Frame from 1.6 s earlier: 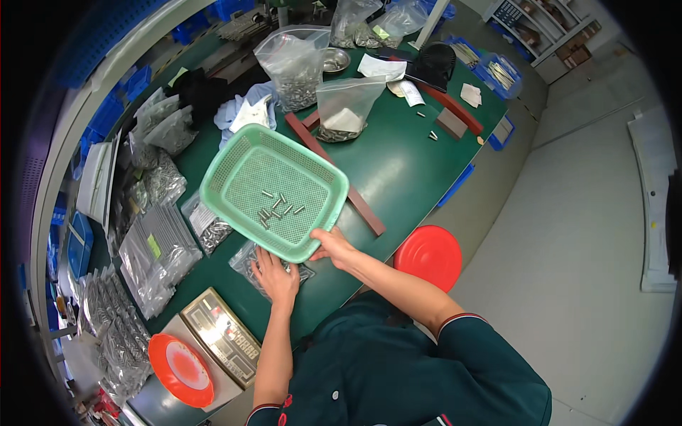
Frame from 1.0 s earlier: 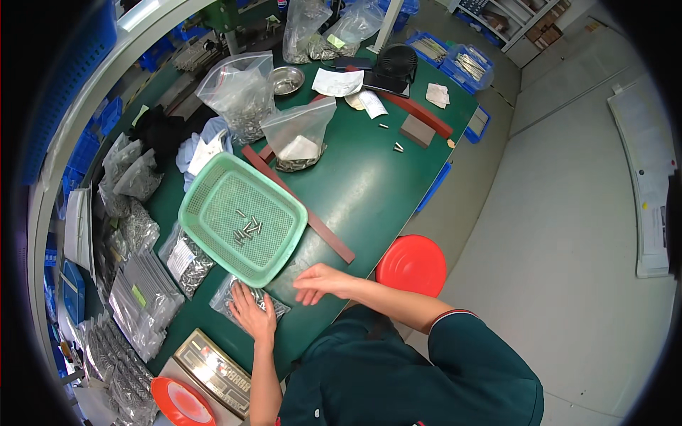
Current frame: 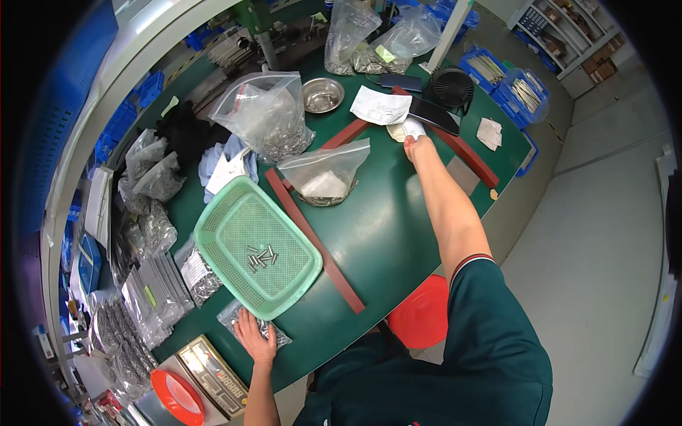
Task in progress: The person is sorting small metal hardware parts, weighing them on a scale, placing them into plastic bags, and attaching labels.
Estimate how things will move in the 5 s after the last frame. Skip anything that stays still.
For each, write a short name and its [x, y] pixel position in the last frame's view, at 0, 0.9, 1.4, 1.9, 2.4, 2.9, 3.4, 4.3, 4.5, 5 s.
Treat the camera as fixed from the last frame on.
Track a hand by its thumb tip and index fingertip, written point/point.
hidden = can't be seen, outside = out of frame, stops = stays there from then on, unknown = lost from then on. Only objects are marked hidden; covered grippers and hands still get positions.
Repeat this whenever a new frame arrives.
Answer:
white printed adhesive label: [412, 128] [268, 387] [252, 392] [251, 396] [244, 388] [247, 387] [250, 388] [254, 388] [255, 388] hidden
left hand: [266, 327]/[245, 311] [272, 368]/[272, 358] [254, 374]/[253, 370] [250, 375]/[245, 369] [263, 378]/[255, 374] [262, 378]/[257, 373] [263, 378]/[261, 373] [266, 377]/[264, 373] [267, 377]/[265, 373] [271, 380]/[268, 376]
right hand: [424, 135]/[426, 136] [281, 360]/[277, 356] [269, 365]/[268, 363] [261, 364]/[262, 363] [262, 369]/[262, 369] [265, 370]/[265, 370] [267, 371]/[269, 372] [271, 371]/[273, 372] [274, 370]/[275, 371] [276, 375]/[277, 374]

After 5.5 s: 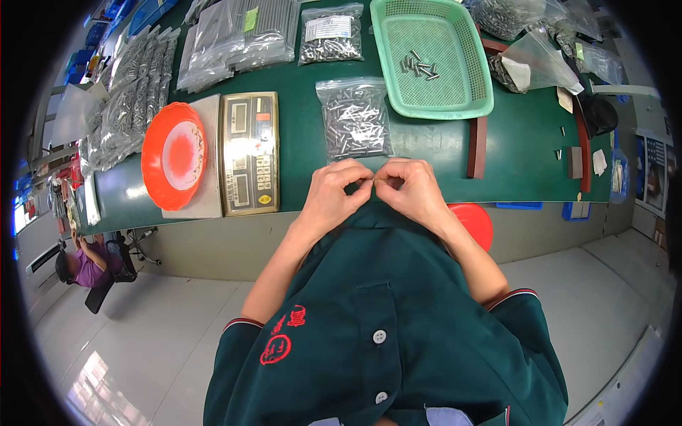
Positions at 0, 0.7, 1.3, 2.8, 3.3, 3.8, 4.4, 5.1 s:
white printed adhesive label: hidden hidden hidden [348, 149] [358, 157] [357, 125] stops
light blue backing paper: hidden hidden hidden [422, 150] [421, 163] stops
left hand: [366, 184]/[367, 178] [365, 183]/[366, 176] [362, 183]/[363, 179] [306, 160]/[316, 162] [327, 161]/[325, 157] [331, 130]/[329, 129] [330, 122]/[329, 120] [324, 123]/[307, 109]
right hand: [379, 184]/[379, 183] [380, 183]/[380, 181] [376, 188]/[378, 185] [377, 165]/[382, 161] [380, 159]/[380, 156] [377, 120]/[387, 121] [379, 114]/[388, 120] [387, 124]/[392, 124]

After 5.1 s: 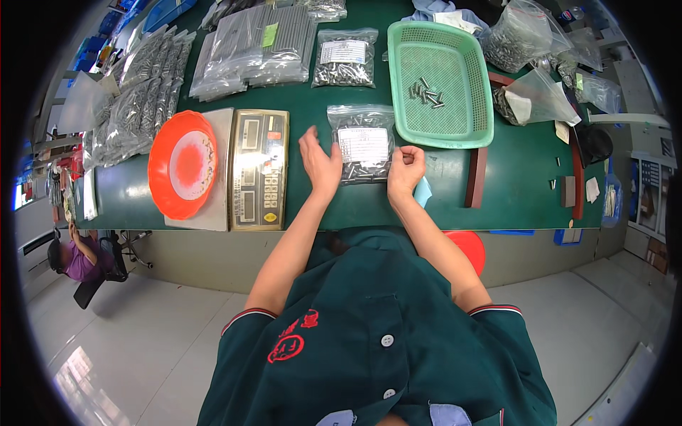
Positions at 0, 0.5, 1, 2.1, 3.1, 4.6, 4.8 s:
white printed adhesive label: [363, 145] [363, 145] [363, 145] [343, 148] [337, 42] stops
sealed clear bag of metal pins: [361, 144] [361, 144] [371, 144] [346, 139] [341, 52] stops
light blue backing paper: [423, 192] [423, 192] [423, 192] [423, 192] [423, 192] [407, 177] [417, 188]
round red stool: [465, 250] [465, 250] [465, 250] [465, 250] [465, 250] [465, 250] [460, 268]
left hand: [334, 146]/[318, 131] [372, 172]/[369, 146] [328, 170]/[318, 165] [329, 162]/[327, 170] [321, 105]/[308, 100] [384, 181]/[378, 165] [394, 186]/[389, 170]
right hand: [393, 151]/[397, 152] [419, 137]/[404, 147] [391, 145]/[397, 147] [361, 132]/[353, 139] [392, 82]/[393, 76] [435, 235]/[439, 226] [438, 282]/[438, 282]

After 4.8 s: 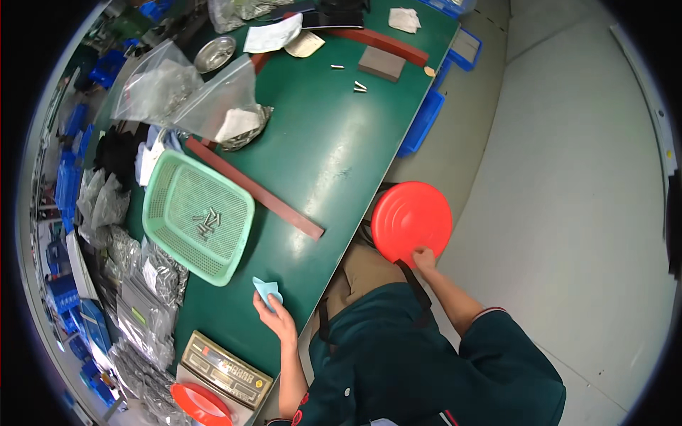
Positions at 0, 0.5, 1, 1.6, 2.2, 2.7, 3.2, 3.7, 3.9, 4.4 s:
light blue backing paper: [267, 292] [264, 292] [260, 296] [280, 296] [265, 292] [249, 288] stops
round red stool: [411, 224] [406, 228] [371, 203] hidden hidden hidden hidden hidden hidden hidden
clear zip bag with pins and paper slip: [225, 106] [225, 106] [225, 106] [225, 106] [225, 106] [225, 106] [225, 106] [218, 120] [219, 122] [222, 124]
left hand: [269, 295]/[257, 289] [268, 294]/[251, 291] [269, 296]/[252, 293] [285, 297]/[268, 293] [277, 294]/[256, 302] [274, 287]/[251, 296] [265, 259]/[252, 257] [225, 117]/[237, 127] [211, 106]/[233, 119] [218, 116]/[228, 119]
right hand: [412, 255]/[413, 252] [426, 252]/[432, 252] [389, 234]/[398, 226] [417, 165]/[416, 157] [330, 66]/[330, 60] [258, 61]/[260, 64] [240, 39]/[245, 40] [229, 89]/[230, 88] [242, 100]/[243, 97] [230, 100]/[236, 97]

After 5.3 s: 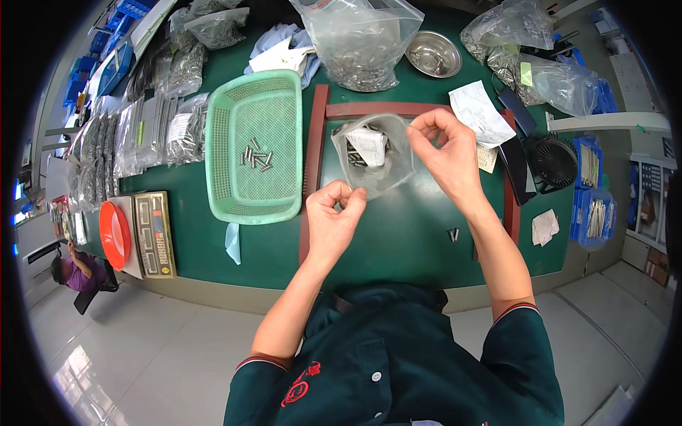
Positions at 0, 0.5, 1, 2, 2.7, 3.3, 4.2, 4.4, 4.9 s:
clear zip bag with pins and paper slip: [373, 153] [355, 154] [366, 155] stops
folded white paper sheets: [481, 113] [481, 113] [478, 114] [441, 246] [357, 250] [353, 251] [357, 246] stops
left hand: [359, 192]/[347, 212] [337, 183]/[331, 205] [352, 174]/[345, 197] [388, 241]/[392, 230] [327, 259]/[327, 247] [326, 258]/[328, 246] [334, 255]/[337, 244] [338, 253]/[325, 249] [265, 162]/[237, 151]
right hand: [410, 133]/[415, 134] [398, 150]/[396, 144] [483, 129]/[473, 140] [463, 253]/[458, 260] [463, 203]/[462, 196] [449, 237]/[450, 226] [370, 167]/[361, 154] [353, 213]/[349, 205] [291, 168]/[308, 160]

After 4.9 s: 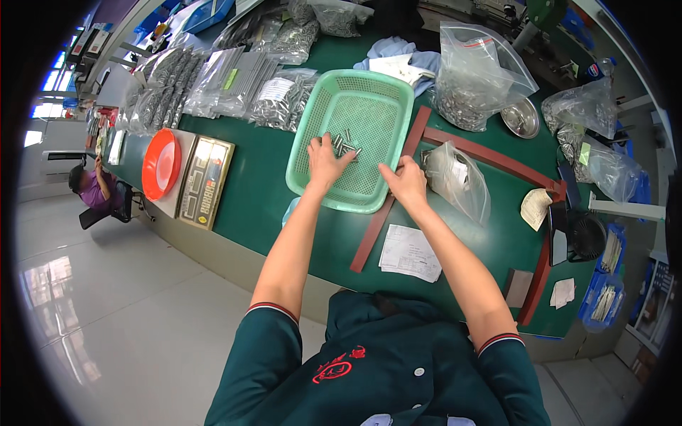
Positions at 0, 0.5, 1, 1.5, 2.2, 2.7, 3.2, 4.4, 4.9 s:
green plastic mesh basket: [351, 140] [339, 137] [282, 163] [294, 162] [338, 130] [333, 147] stops
folded white paper sheets: [410, 252] [410, 252] [410, 252] [410, 252] [410, 252] [410, 252] [410, 252] [410, 252] [427, 279]
handful of metal pins: [345, 145] [336, 147] hidden hidden [319, 211] [320, 219] [456, 185] hidden hidden
left hand: [348, 156]/[324, 135] [309, 141]/[313, 138] [315, 160]/[320, 153] [337, 178]/[351, 171] [313, 202]/[309, 198] [321, 221]/[315, 221] [471, 195]/[468, 188] [326, 242]/[327, 234] [395, 278]/[392, 242]
right hand: [377, 169]/[391, 168] [364, 159]/[375, 163] [323, 225]/[328, 231] [336, 219]/[339, 229] [382, 144]/[395, 149] [366, 176]/[388, 159] [481, 183]/[484, 178] [457, 248]/[459, 243] [453, 272]/[452, 264]

